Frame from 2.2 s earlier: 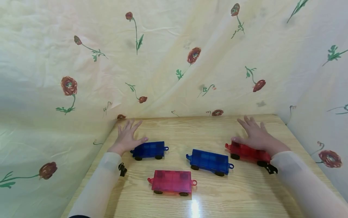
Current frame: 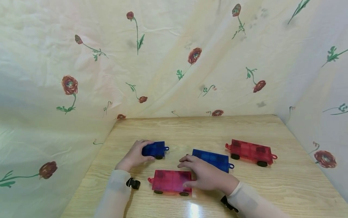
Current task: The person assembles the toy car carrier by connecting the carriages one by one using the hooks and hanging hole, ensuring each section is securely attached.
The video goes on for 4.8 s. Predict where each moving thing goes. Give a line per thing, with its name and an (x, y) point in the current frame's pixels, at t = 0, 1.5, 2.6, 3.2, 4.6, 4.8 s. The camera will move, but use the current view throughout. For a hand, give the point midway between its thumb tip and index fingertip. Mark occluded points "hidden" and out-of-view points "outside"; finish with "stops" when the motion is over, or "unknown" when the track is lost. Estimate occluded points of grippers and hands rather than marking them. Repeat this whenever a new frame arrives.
blue toy carriage: (150, 150) (142, 151) (142, 153) (142, 154) (139, 156) (138, 156)
pinkish-red toy carriage: (172, 182) (175, 170) hidden (177, 158) stops
blue toy carriage: (211, 160) (214, 158) hidden (217, 156) stops
left hand: (160, 150) (150, 151) (151, 153) (151, 155) (148, 158) (146, 158)

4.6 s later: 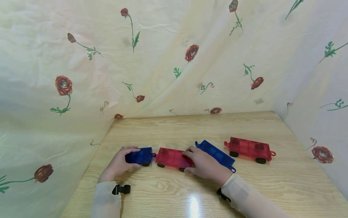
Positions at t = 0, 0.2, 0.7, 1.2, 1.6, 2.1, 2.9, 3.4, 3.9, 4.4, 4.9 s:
blue toy carriage: (137, 156) (136, 157) (132, 157) (131, 157) (130, 158) (130, 158) (128, 159) (125, 160) stops
pinkish-red toy carriage: (175, 159) (173, 158) (169, 158) (167, 158) (167, 158) (168, 159) (166, 160) (163, 160) stops
blue toy carriage: (216, 154) (216, 154) (210, 155) (213, 157) (213, 156) (213, 156) (212, 157) (212, 158) (210, 159) (209, 161) (207, 163)
left hand: (146, 158) (145, 158) (141, 159) (139, 158) (154, 147) (180, 157) (180, 161) (178, 162) stops
right hand: (189, 162) (189, 162) (203, 158) (217, 157) (219, 157) (219, 159) (219, 160) (219, 161) (217, 162) (216, 165) (215, 167)

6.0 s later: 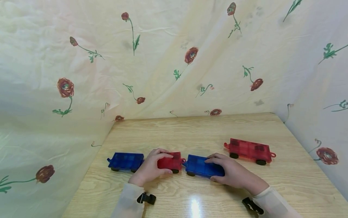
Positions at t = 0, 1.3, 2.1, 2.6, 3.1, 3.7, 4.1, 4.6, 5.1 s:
blue toy carriage: (127, 162) (126, 162) (122, 162) (119, 161) stops
pinkish-red toy carriage: (165, 162) (164, 163) (160, 163) (157, 163) (155, 162) stops
blue toy carriage: (206, 167) (206, 167) (201, 166) (198, 166) (194, 166) stops
left hand: (179, 164) (178, 166) (174, 165) (171, 165) (168, 164) (167, 164) (173, 161) (190, 161) (203, 165)
right hand: (212, 171) (212, 171) (220, 161) (243, 151) (254, 149) (255, 152) (254, 153) (251, 155) (250, 155)

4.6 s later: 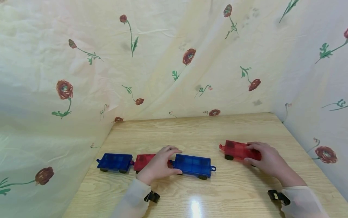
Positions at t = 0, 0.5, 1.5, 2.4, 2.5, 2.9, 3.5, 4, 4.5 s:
blue toy carriage: (192, 166) (193, 166) (187, 168) (186, 165) (186, 165) (185, 164) (185, 164) (185, 163) hidden
red toy carriage: (244, 152) (243, 153) (236, 156) (232, 159) (232, 160) (229, 162) stops
left hand: (188, 161) (202, 165) (197, 169) (195, 165) stops
right hand: (250, 154) (249, 155) (242, 159) (239, 162) (239, 163) (236, 165) stops

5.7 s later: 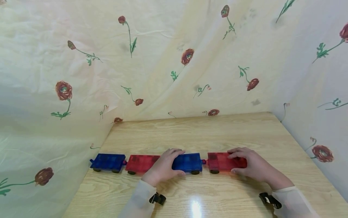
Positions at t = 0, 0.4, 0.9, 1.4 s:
blue toy carriage: (109, 162) (111, 163) (114, 163) (119, 164)
pinkish-red toy carriage: (144, 164) (145, 163) (150, 164) (155, 164)
blue toy carriage: (184, 163) (187, 163) (193, 163) (198, 162)
red toy carriage: (228, 162) (230, 161) (237, 161) (242, 161)
left hand: (191, 163) (178, 163) (150, 163) (144, 163)
right hand: (235, 165) (237, 165) (243, 164) (249, 164)

